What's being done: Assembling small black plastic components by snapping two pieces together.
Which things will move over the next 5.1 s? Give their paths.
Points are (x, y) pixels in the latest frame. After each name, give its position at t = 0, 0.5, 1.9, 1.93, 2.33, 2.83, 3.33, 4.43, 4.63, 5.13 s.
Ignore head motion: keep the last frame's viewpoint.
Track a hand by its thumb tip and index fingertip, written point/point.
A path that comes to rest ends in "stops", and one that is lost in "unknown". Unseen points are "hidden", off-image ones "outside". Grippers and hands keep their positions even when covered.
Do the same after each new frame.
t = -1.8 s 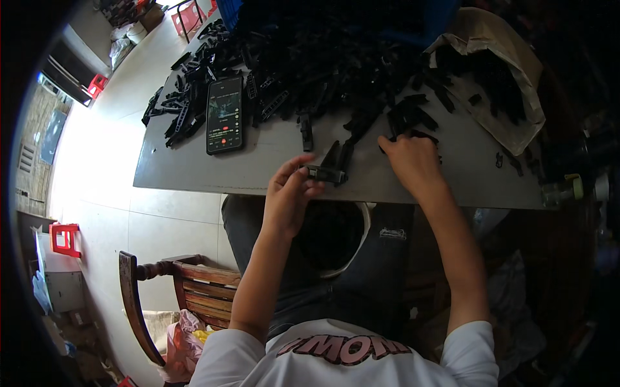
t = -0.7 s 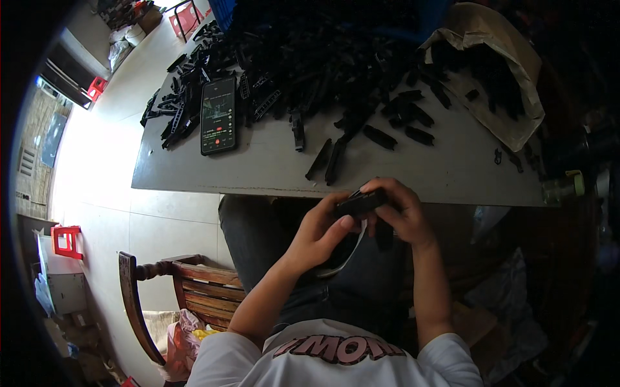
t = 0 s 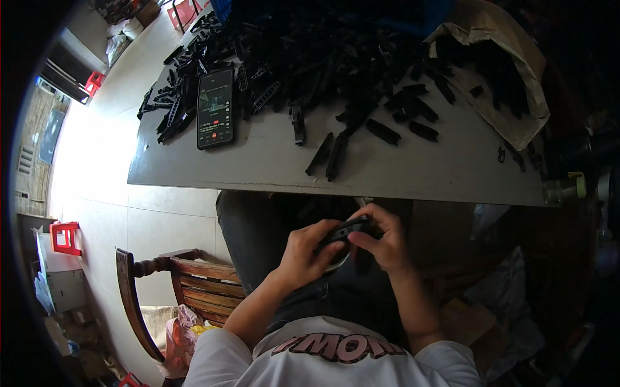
black plastic clip cover: (384, 132) (376, 130) (389, 189) (409, 185) (406, 156) (371, 198) hidden hidden hidden hidden
black plastic clip base: (336, 157) (336, 157) (336, 157) (336, 157) (337, 157) (361, 189) hidden hidden hidden hidden
black plastic clip base: (298, 126) (298, 126) (298, 126) (298, 126) (298, 126) (298, 126) (298, 126) (349, 190) (331, 207) hidden
black plastic clip cover: (423, 131) (423, 131) (423, 131) (423, 131) (423, 131) (423, 131) (434, 132) (360, 198) (341, 211) hidden
left hand: (342, 246)/(339, 223) (313, 161)/(308, 149) (361, 206)/(353, 180) (358, 193)/(347, 168) (335, 168)/(330, 157) (362, 206)/(361, 184) (301, 141)/(315, 127) (344, 214)/(346, 182) (328, 223)/(330, 198) (348, 133)/(356, 122)
right hand: (347, 239)/(349, 220) (385, 132)/(387, 123) (398, 184)/(403, 165) (409, 168)/(415, 153) (404, 152)/(405, 142) (367, 199)/(372, 171) (422, 127)/(427, 118) (354, 198)/(357, 173) (337, 212)/(336, 194) (408, 101)/(417, 91)

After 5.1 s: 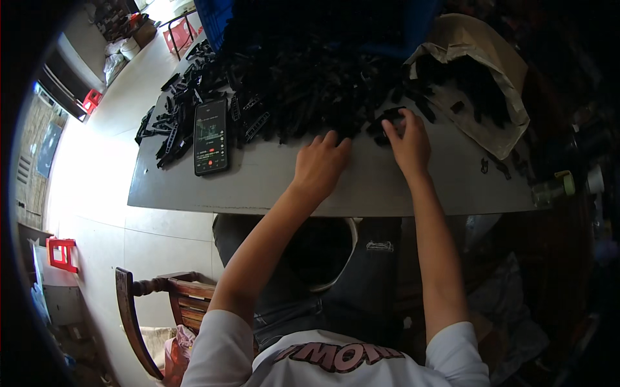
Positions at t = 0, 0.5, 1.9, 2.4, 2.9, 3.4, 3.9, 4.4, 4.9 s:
black plastic clip base: (341, 141) (340, 182) hidden hidden hidden hidden hidden hidden hidden
black plastic clip cover: (389, 135) (358, 175) hidden hidden hidden hidden hidden hidden hidden
black plastic clip cover: hidden (389, 136) (388, 150) (366, 178) (352, 207) hidden hidden hidden hidden
black plastic clip cover: hidden hidden hidden hidden (376, 124) (376, 129) (364, 160) (375, 197) (390, 235)
black plastic clip base: hidden hidden hidden hidden hidden (328, 141) (326, 176) hidden hidden
left hand: (335, 157)/(342, 146) (337, 173)/(338, 175) (337, 147)/(328, 129) (363, 190)/(357, 173) (348, 227)/(352, 194) (318, 150)/(320, 136) (343, 178)/(339, 165) (298, 186)/(306, 185) (314, 262)/(312, 260)
right hand: (391, 123)/(400, 113) (361, 187)/(360, 156) (392, 156)/(396, 142) (375, 181)/(383, 159) (348, 207)/(349, 195) (387, 134)/(383, 122) (367, 169)/(370, 155) (375, 206)/(377, 192) (395, 239)/(394, 228)

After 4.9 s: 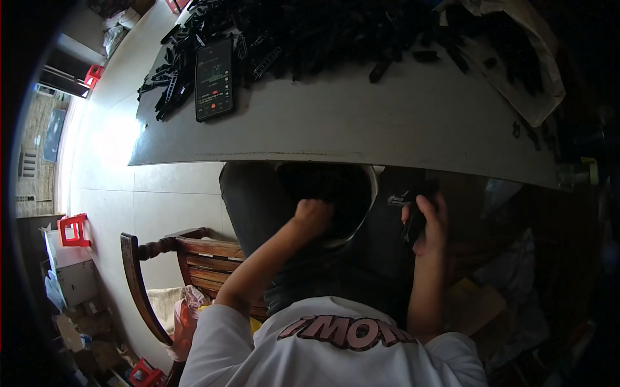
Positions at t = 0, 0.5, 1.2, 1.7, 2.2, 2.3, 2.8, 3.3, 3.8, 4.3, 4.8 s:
black plastic clip cover: (418, 191) (420, 193) (405, 196) (371, 205) (351, 207) (340, 202) hidden hidden hidden hidden hidden
black plastic clip base: hidden hidden hidden (348, 192) (341, 206) (329, 206) hidden hidden hidden hidden hidden
bunch of black plastic parts: hidden hidden hidden hidden hidden hidden (355, 38) (380, 41) (355, 100) (313, 89) (313, 89)
black plastic clip base: hidden hidden hidden hidden hidden hidden hidden hidden hidden (367, 123) (365, 169)
black plastic clip cover: hidden hidden hidden hidden hidden hidden hidden hidden hidden (403, 139) (389, 182)
left hand: (328, 216)/(326, 213) (322, 215)/(322, 209) (339, 232)/(334, 220) (352, 208)/(349, 196) (338, 223)/(340, 202) (328, 221)/(331, 202) (381, 96)/(382, 63) (389, 79)/(393, 44) (355, 131)/(369, 91) (358, 143)/(358, 125) (365, 180)/(362, 164)
right hand: (421, 195)/(420, 183) (419, 197)/(418, 184) (402, 203)/(400, 188) (372, 214)/(371, 203) (352, 209)/(357, 187) (339, 208)/(341, 189) (422, 82)/(427, 60) (409, 72)/(400, 38) (391, 135)/(393, 92) (404, 149)/(408, 126) (392, 188)/(389, 164)

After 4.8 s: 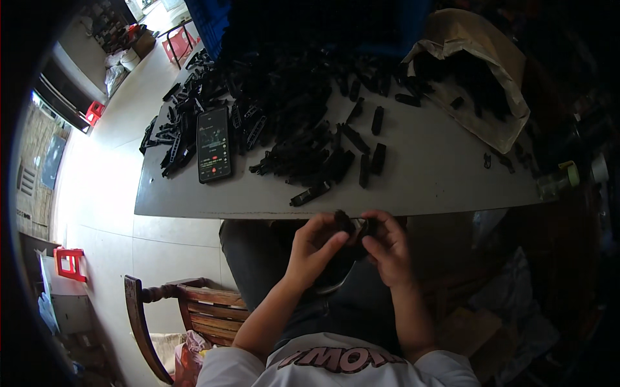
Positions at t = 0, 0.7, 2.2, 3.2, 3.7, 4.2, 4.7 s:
black plastic clip base: (344, 223) (349, 243) hidden hidden hidden hidden hidden
black plastic clip base: (310, 194) (310, 194) (344, 239) hidden hidden hidden hidden
black plastic clip cover: (364, 170) (364, 170) (360, 240) hidden hidden hidden hidden
black plastic clip cover: (378, 159) (378, 159) (378, 159) (341, 212) (339, 240) hidden hidden
black plastic clip base: hidden hidden hidden (326, 208) (332, 232) hidden hidden
black plastic clip base: hidden hidden hidden (328, 183) (328, 183) (328, 183) (312, 187)
black plastic clip cover: hidden hidden hidden (346, 169) (346, 169) (346, 169) (354, 182)
left hand: (344, 233)/(342, 219) (354, 257)/(353, 233) (345, 259)/(344, 231) (324, 225)/(322, 211) (331, 250)/(331, 227) (316, 242)/(316, 220) (306, 200)/(306, 189)
right hand: (368, 237)/(365, 217) (355, 247)/(359, 222) (344, 246)/(348, 227) (357, 213)/(348, 190) (336, 242)/(347, 207) (343, 225)/(340, 214) (372, 186)/(368, 173)

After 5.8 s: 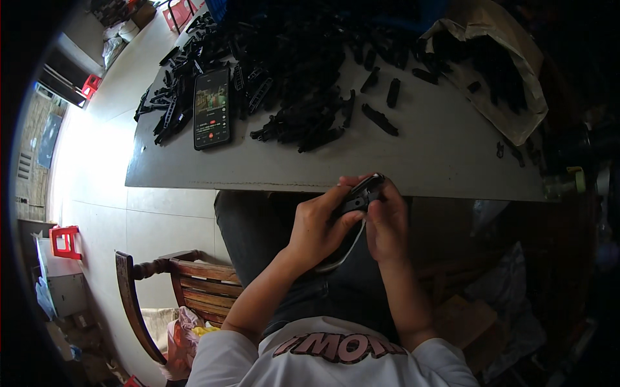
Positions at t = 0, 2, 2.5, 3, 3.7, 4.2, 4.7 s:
black plastic clip: hidden (353, 189) (322, 220) hidden hidden hidden hidden
handful of black plastic covers: hidden hidden hidden hidden (465, 56) (441, 56) (418, 79)
left hand: (360, 214)/(350, 189) (350, 207)/(344, 185) (313, 231)/(311, 218) (317, 229)/(314, 208) (379, 152)/(375, 111) (376, 156)/(376, 119) (371, 147)/(376, 118)
right hand: (374, 202)/(362, 179) (352, 188)/(364, 178) (316, 220)/(325, 215) (328, 225)/(333, 207) (438, 55)/(450, 49) (433, 41)/(443, 40) (414, 79)/(423, 69)

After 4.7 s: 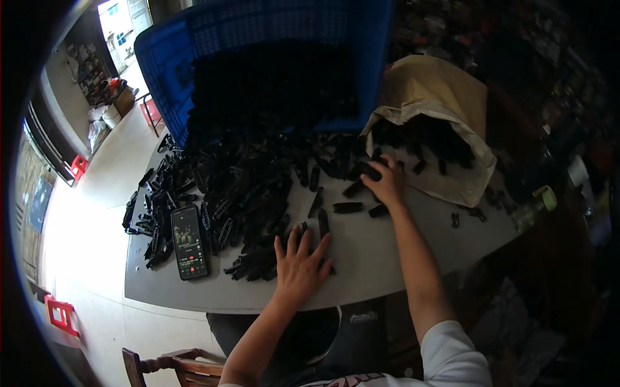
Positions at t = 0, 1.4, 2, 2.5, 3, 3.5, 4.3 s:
handful of black plastic covers: (368, 176) (328, 231) stops
black plastic clip base: hidden (277, 288) (279, 316) (304, 327) hidden hidden hidden
black plastic clip cover: hidden (326, 292) (307, 326) (314, 329) hidden hidden hidden
black plastic clip base: hidden (296, 282) (296, 282) (296, 282) (296, 282) (307, 285) (315, 307)
black plastic clip cover: hidden hidden hidden hidden (361, 273) (356, 251) (324, 315)
left hand: (328, 262)/(328, 236) (280, 298)/(271, 286) (290, 325)/(294, 316) (311, 340)/(314, 329) (293, 302)/(295, 285) (307, 296)/(313, 285) (325, 330)/(314, 303)
right hand: (364, 177)/(372, 163) (321, 302)/(324, 288) (318, 327)/(312, 314) (308, 334)/(310, 317) (342, 273)/(340, 260) (358, 261)/(363, 250) (329, 314)/(330, 300)

